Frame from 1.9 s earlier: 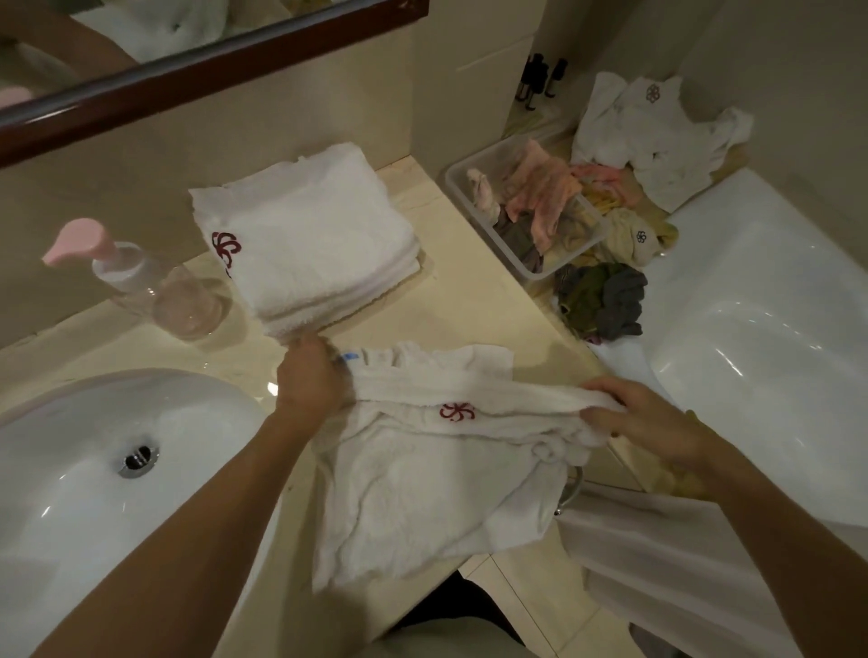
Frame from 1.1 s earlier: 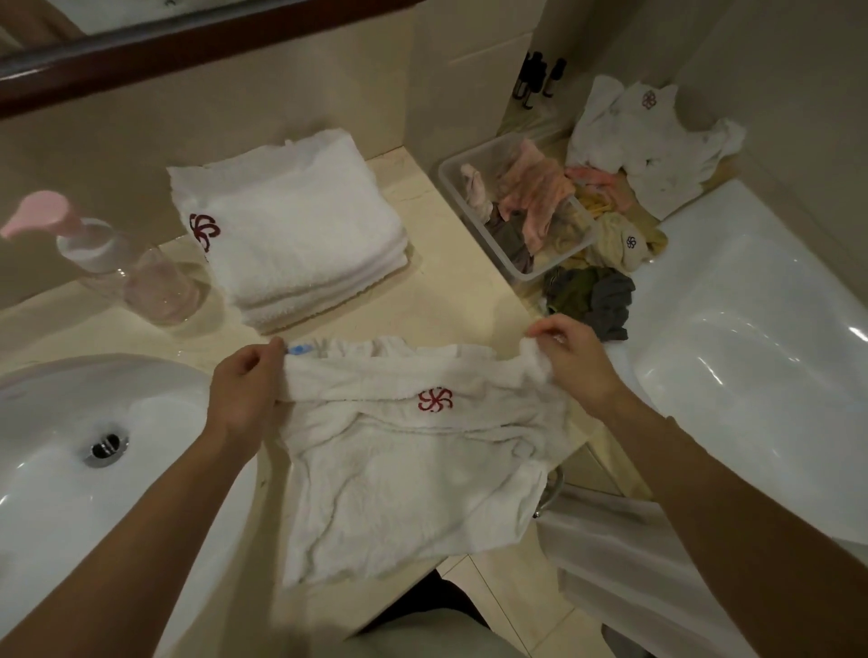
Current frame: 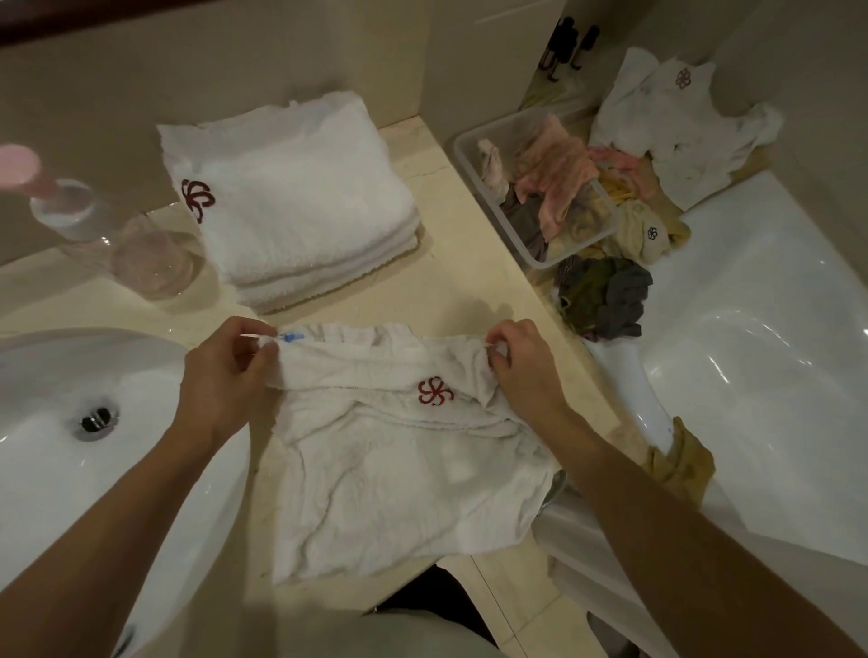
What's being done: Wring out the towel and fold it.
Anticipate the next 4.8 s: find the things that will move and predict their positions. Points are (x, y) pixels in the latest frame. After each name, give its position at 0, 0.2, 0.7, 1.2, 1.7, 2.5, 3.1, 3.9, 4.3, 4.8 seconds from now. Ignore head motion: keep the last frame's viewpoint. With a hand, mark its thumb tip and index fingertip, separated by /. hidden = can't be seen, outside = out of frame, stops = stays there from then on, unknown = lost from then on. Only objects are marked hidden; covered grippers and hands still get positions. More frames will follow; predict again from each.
white towel with red logo: (407, 448) (407, 447) (410, 447) (430, 344) (494, 314) (456, 233) (491, 423) (564, 343) (562, 476) (560, 440)
left hand: (273, 340)/(276, 333) (272, 338)/(277, 333) (271, 324)/(279, 320) (100, 211)/(119, 197) outside unknown
right hand: (491, 345)/(489, 341) (501, 335)/(506, 333) (510, 329)/(516, 333) (720, 257)/(738, 293) outside unknown

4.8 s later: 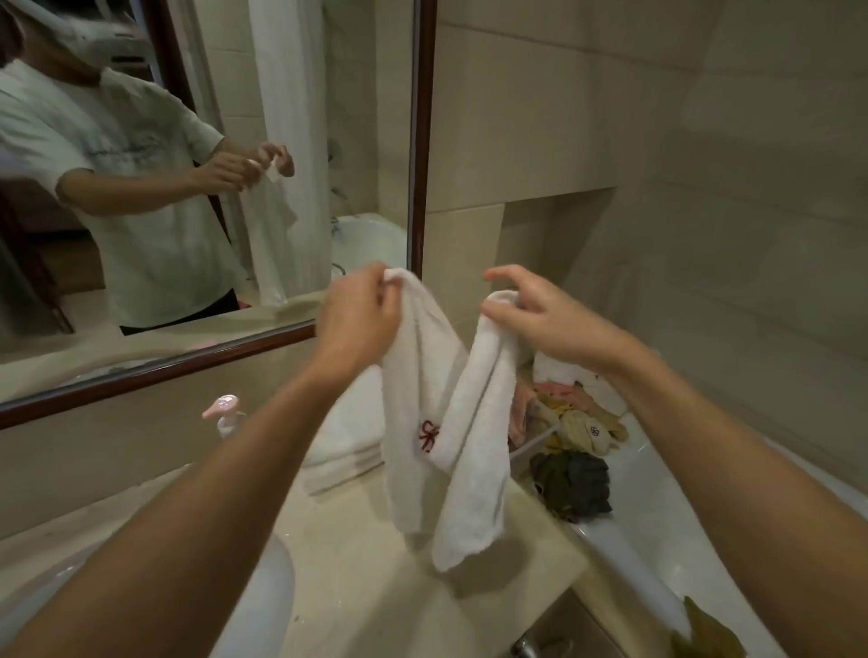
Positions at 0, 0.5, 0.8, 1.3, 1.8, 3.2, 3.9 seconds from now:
white towel with red logo: (448, 427) (425, 354) (451, 370) (448, 416) (413, 407) (430, 397) (421, 409)
left hand: (395, 271)/(397, 296) (267, 255)/(281, 271) (418, 250)/(425, 260) (444, 254)/(459, 276) (373, 232)/(388, 251) (418, 263)/(422, 285) (403, 286)/(409, 306)
right hand: (478, 305)/(478, 277) (586, 286)/(584, 295) (491, 254)/(487, 261) (478, 432)/(457, 432) (464, 489)/(481, 505) (505, 430)/(517, 420) (430, 333)/(431, 329)

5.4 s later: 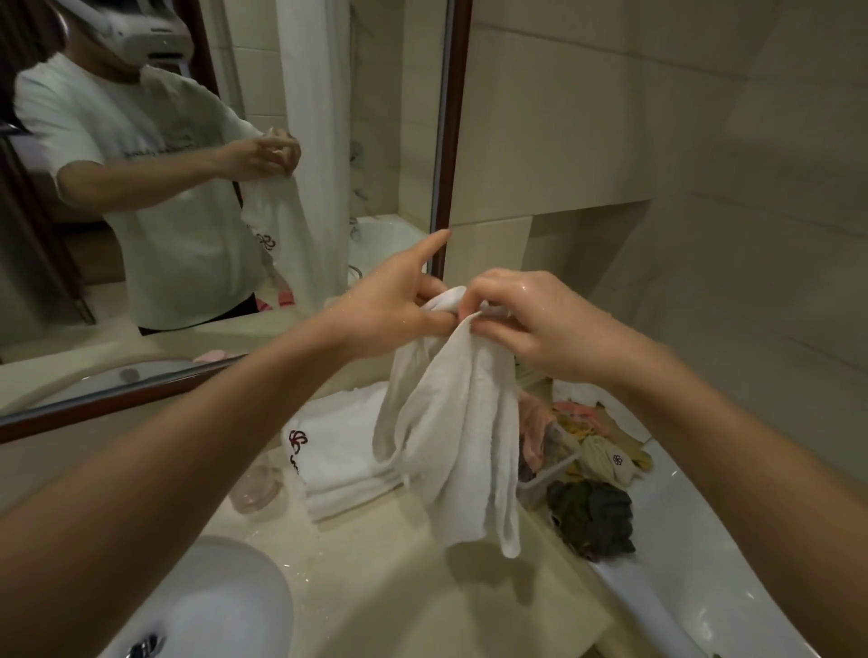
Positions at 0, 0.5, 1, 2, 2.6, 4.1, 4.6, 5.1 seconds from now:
white towel with red logo: (454, 421) (456, 463) (434, 469) (424, 423) (423, 608) (369, 444) (349, 426) (350, 422)
left hand: (469, 330)/(452, 232) (387, 383)/(397, 381) (359, 380)/(373, 382) (353, 359)/(372, 380) outside (320, 428)/(321, 427) (308, 418)/(290, 416) (310, 424)/(303, 425)
right hand: (466, 323)/(457, 327) (467, 390)/(452, 378) (485, 382)/(468, 377) (493, 353)/(480, 346) (507, 644)/(492, 652) (391, 412)/(407, 396) (373, 393)/(377, 377) (377, 403)/(386, 387)

